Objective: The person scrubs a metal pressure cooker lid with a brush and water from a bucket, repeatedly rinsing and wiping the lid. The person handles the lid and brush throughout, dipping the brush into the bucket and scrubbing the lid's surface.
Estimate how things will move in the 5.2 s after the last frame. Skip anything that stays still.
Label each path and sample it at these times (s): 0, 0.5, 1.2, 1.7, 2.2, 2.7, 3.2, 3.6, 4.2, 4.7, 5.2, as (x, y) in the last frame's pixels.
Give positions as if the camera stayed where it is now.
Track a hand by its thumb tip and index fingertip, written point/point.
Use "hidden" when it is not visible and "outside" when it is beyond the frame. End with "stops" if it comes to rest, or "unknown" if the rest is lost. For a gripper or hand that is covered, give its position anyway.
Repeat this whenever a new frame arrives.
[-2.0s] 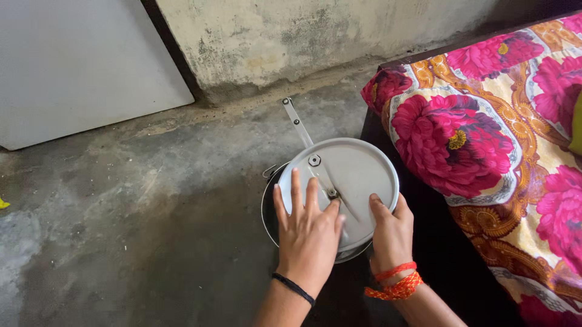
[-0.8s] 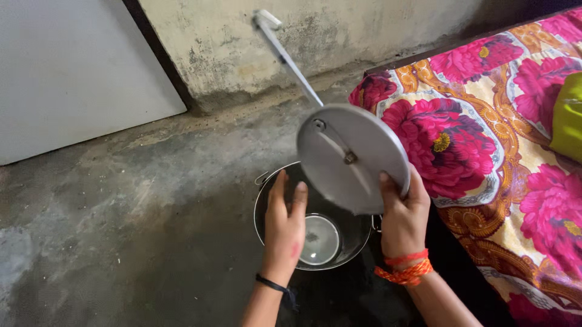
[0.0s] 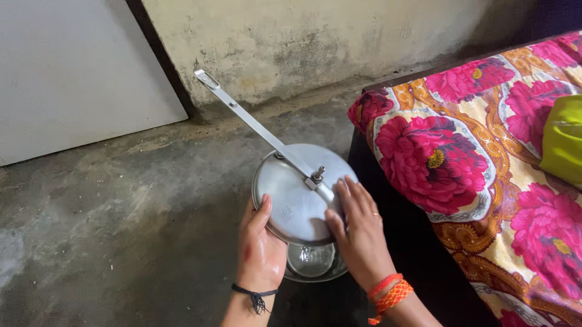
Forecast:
metal pressure cooker lid: (306, 193) (317, 227) (318, 221) (337, 208) (307, 233) (332, 242) (311, 187) (266, 186) (315, 160) (328, 155) (298, 166)
left hand: (264, 199)/(271, 184) (284, 204)/(262, 184) (320, 217)/(287, 186) (353, 243)/(318, 200) (309, 220)/(275, 185) (284, 204)/(292, 193) (276, 200)/(268, 183) (272, 203)/(271, 192) (283, 199)/(280, 178) (326, 214)/(312, 174) (344, 227)/(301, 176)
right hand: (333, 210)/(345, 182) (361, 207)/(352, 199) (363, 212)/(352, 212) (380, 196)/(371, 195) (348, 213)/(334, 214) (375, 190)/(351, 201) (354, 213)/(338, 212) (336, 212)/(304, 225) (321, 228)/(315, 204) (368, 204)/(366, 207) (347, 216)/(347, 231)

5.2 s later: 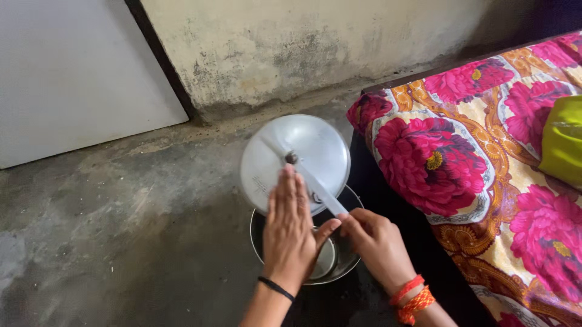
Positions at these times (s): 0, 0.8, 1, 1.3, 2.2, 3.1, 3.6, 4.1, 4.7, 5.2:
metal pressure cooker lid: (295, 164) (255, 192) (253, 200) (261, 194) (308, 116) (305, 162) (317, 169) (295, 162) (291, 180) (293, 195)
left hand: (340, 227)/(297, 174) (258, 187)/(256, 177) (263, 188)/(257, 184) (266, 183)/(264, 176) (245, 189)/(259, 180) (203, 198)/(253, 178) (298, 203)/(282, 168) (273, 195)/(275, 180) (232, 187)/(244, 193) (257, 201)/(254, 210)
right hand: (344, 215)/(344, 230) (321, 232)/(330, 257) (323, 234)/(332, 258) (326, 231)/(333, 251) (350, 202)/(343, 215) (379, 229)/(383, 241) (355, 228)/(364, 218) (354, 231)/(346, 204) (341, 243)/(344, 228) (335, 247)/(332, 242)

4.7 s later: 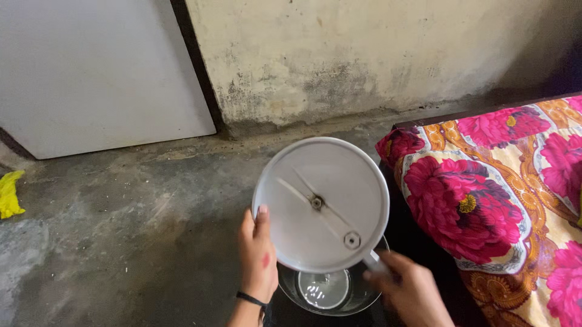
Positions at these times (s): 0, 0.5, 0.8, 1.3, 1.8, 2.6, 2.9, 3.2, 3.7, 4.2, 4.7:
metal pressure cooker lid: (320, 204) (317, 218) (341, 223) (368, 232) (372, 236) (348, 239) (338, 248) (341, 238) (338, 232) (338, 208) (342, 213)
left hand: (263, 206)/(272, 211) (280, 220)/(275, 228) (303, 248)/(300, 250) (316, 270)/(323, 272) (308, 215)/(320, 217) (348, 233)/(335, 214) (310, 213)/(304, 210) (327, 203)/(317, 195) (335, 220)/(337, 207) (319, 222)/(319, 225) (323, 225)/(319, 228)
right hand: (366, 276)/(368, 260) (356, 279)/(353, 272) (388, 263)/(391, 244) (422, 278)/(423, 262) (417, 277)/(418, 259) (391, 280)/(386, 265) (386, 290)/(380, 274) (385, 283)/(382, 260) (386, 272)/(383, 253) (385, 272)/(377, 243) (390, 276)/(379, 245)

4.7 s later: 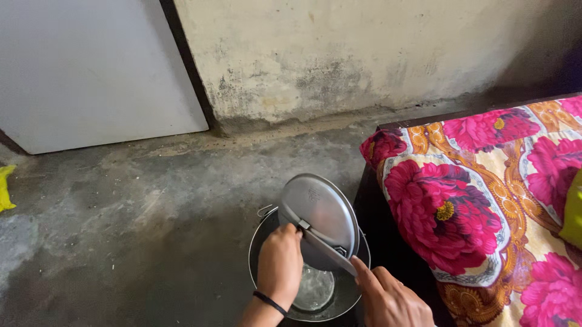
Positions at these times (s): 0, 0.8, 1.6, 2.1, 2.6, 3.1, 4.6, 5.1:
metal pressure cooker lid: (318, 222) (316, 226) (310, 228) (309, 230) (309, 231) (304, 229) (269, 247) (344, 204)
left hand: (298, 233)/(295, 237) (273, 210)/(278, 202) (307, 225)/(301, 223) (301, 230)/(303, 224) (305, 238)/(303, 220) (303, 225)/(301, 222) (270, 237)/(281, 240) (261, 205)/(257, 199)
right hand: (364, 287)/(354, 255) (352, 273)/(348, 267) (350, 276)/(351, 263) (347, 276)/(349, 260) (346, 276)/(351, 264) (349, 273)/(355, 255) (331, 278)/(324, 253) (359, 259)/(355, 271)

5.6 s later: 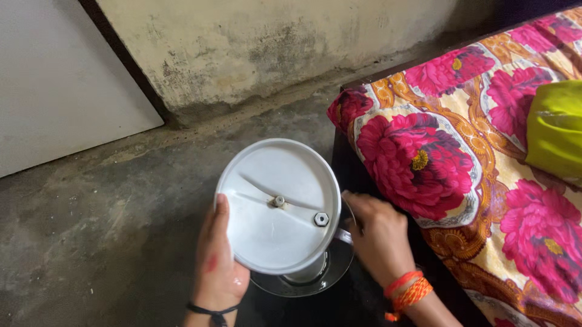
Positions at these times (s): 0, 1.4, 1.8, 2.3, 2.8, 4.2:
metal pressure cooker lid: (278, 205) (165, 204) (189, 197) (187, 202) (208, 190) (250, 198)
left hand: (217, 200)/(237, 192) (172, 232)/(169, 218) (172, 218)/(171, 204) (172, 219)/(170, 206) (189, 207)/(192, 198) (209, 206)/(237, 210)
right hand: (351, 223)/(349, 198) (226, 262)/(229, 272) (282, 223)/(277, 227) (308, 245)/(311, 243) (301, 200)/(299, 201) (252, 219)/(281, 193)

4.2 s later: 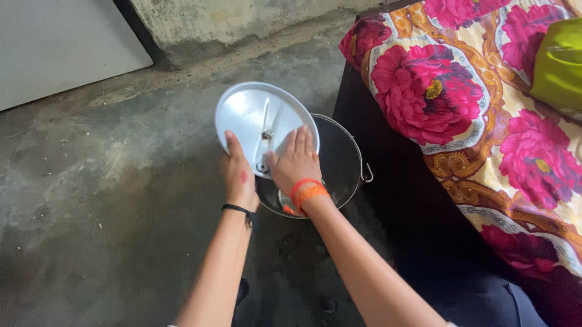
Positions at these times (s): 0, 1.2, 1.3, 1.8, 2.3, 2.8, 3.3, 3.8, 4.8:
metal pressure cooker lid: (266, 130) (283, 132) (279, 131) (286, 131) (258, 120) (258, 124) (285, 125) (274, 117) (266, 117)
left hand: (228, 134)/(252, 144) (233, 144)/(259, 147) (232, 141)/(267, 151) (234, 138)/(268, 148) (210, 132)/(241, 133) (204, 133)/(241, 131) (231, 134)/(261, 123) (219, 119)/(261, 124) (260, 140)/(274, 141)
right hand: (269, 151)/(295, 129) (259, 146)/(235, 121) (259, 146)/(235, 123) (294, 117)/(267, 104) (308, 134)/(308, 128) (251, 154)/(249, 146) (233, 103)/(241, 86) (305, 124)/(297, 97) (270, 161)/(255, 131)

